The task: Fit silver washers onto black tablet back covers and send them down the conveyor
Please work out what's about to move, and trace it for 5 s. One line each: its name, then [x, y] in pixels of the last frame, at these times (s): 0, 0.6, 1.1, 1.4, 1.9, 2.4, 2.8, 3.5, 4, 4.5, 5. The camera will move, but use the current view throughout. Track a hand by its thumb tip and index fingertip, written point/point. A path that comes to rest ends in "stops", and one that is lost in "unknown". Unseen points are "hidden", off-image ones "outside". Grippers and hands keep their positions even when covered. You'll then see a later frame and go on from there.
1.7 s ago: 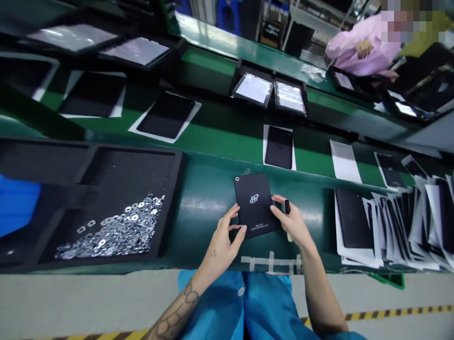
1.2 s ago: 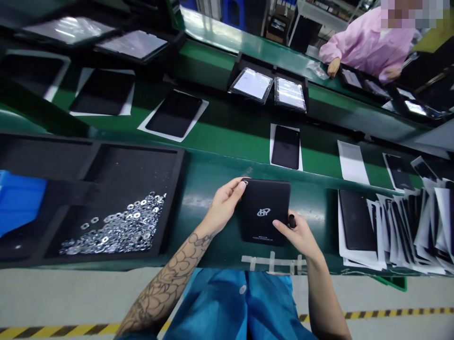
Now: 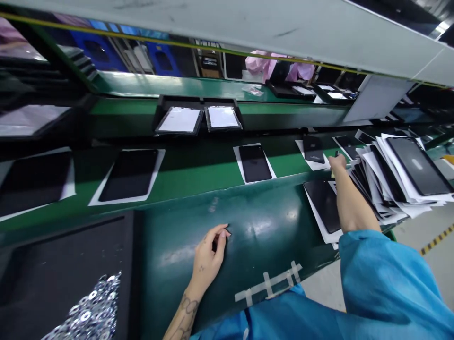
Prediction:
black tablet back cover: [255, 162] [251, 161] [234, 169] [233, 215] [233, 213] [231, 226] stops
white paper sheet: [255, 163] [251, 162] [227, 175] [225, 215] [219, 224] stops
black pen-like tool with cream tip: [335, 163] [268, 161] [261, 173] [262, 216] [232, 223] [247, 193] stops
silver washer: hidden hidden hidden hidden hidden hidden [75, 282] [205, 204] [211, 204] stops
left hand: [224, 234]/[226, 228] [226, 234]/[231, 228] [205, 236]/[207, 227] [213, 256]/[217, 241] [209, 263]/[214, 243] [101, 275]/[102, 272] [82, 275]/[85, 276] [205, 211]/[204, 208] [213, 204]/[211, 204] [214, 204]/[210, 203] [209, 204]/[206, 196]
right hand: [323, 149]/[328, 151] [262, 162]/[265, 161] [247, 167]/[253, 171] [248, 213]/[251, 212] [227, 229]/[226, 231] [239, 176]/[240, 177] [238, 177]/[239, 178] stops

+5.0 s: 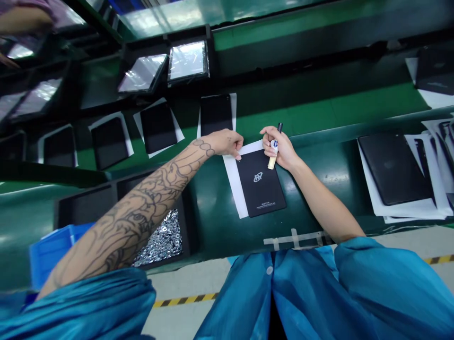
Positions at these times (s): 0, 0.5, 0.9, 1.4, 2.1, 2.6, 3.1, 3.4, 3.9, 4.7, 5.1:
black tablet back cover: [260, 183] [260, 183] [260, 183] [260, 183] [260, 183] [260, 183] [260, 183] [260, 183] [260, 183] [302, 148] [317, 91]
white paper sheet: [250, 179] [250, 179] [250, 179] [250, 179] [250, 179] [250, 179] [250, 179] [250, 179] [250, 179] [285, 149] [305, 89]
black pen-like tool with cream tip: [275, 146] [237, 135] [233, 143] [227, 148] [221, 151] [227, 149] [226, 149] [228, 150] [243, 149] [345, 173] [350, 105]
black tablet back cover: [394, 168] [394, 168] [394, 168] [394, 168] [394, 168] [394, 168] [394, 168] [394, 168] [394, 168] [394, 168] [360, 156]
silver washer: [239, 159] [237, 161] [237, 161] [237, 161] [237, 161] [237, 161] [237, 161] [237, 161] [237, 161] [281, 128] hidden
silver washer: hidden hidden hidden hidden hidden hidden hidden hidden [248, 210] [263, 186] [253, 202]
right hand: [264, 127]/[264, 133] [225, 98]/[236, 131] [219, 113]/[231, 138] [210, 128]/[229, 149] [213, 135]/[236, 156] [215, 136]/[238, 155] [215, 138]/[239, 156] [219, 138]/[240, 155] [247, 117]/[247, 150] [327, 158]/[338, 158] [336, 107]/[344, 107]

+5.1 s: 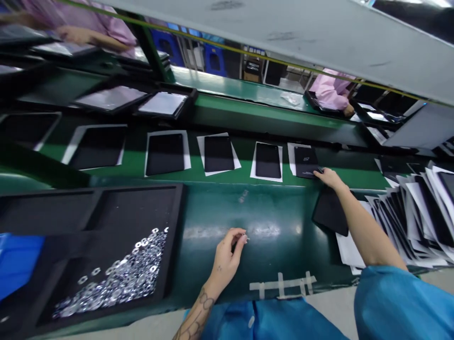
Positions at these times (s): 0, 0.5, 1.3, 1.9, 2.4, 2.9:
black tablet back cover: [306, 161] [316, 166] [316, 166] [316, 166] hidden hidden
black tablet back cover: [267, 161] [271, 161] [260, 237] stops
white paper sheet: [300, 159] [311, 163] [311, 163] [311, 163] hidden hidden
black pen-like tool with cream tip: [323, 174] [283, 166] [245, 238] [281, 209] [282, 212] [264, 207]
silver washer: [247, 237] [244, 236] [228, 222] [240, 208] hidden hidden
left hand: [243, 237]/[244, 234] [242, 238]/[244, 235] [228, 222]/[226, 223] [241, 208]/[240, 209] unknown
right hand: [315, 172]/[320, 173] [279, 165]/[282, 164] [242, 241]/[236, 234] [276, 195]/[275, 198] [274, 196]/[272, 197] [257, 208]/[259, 207]

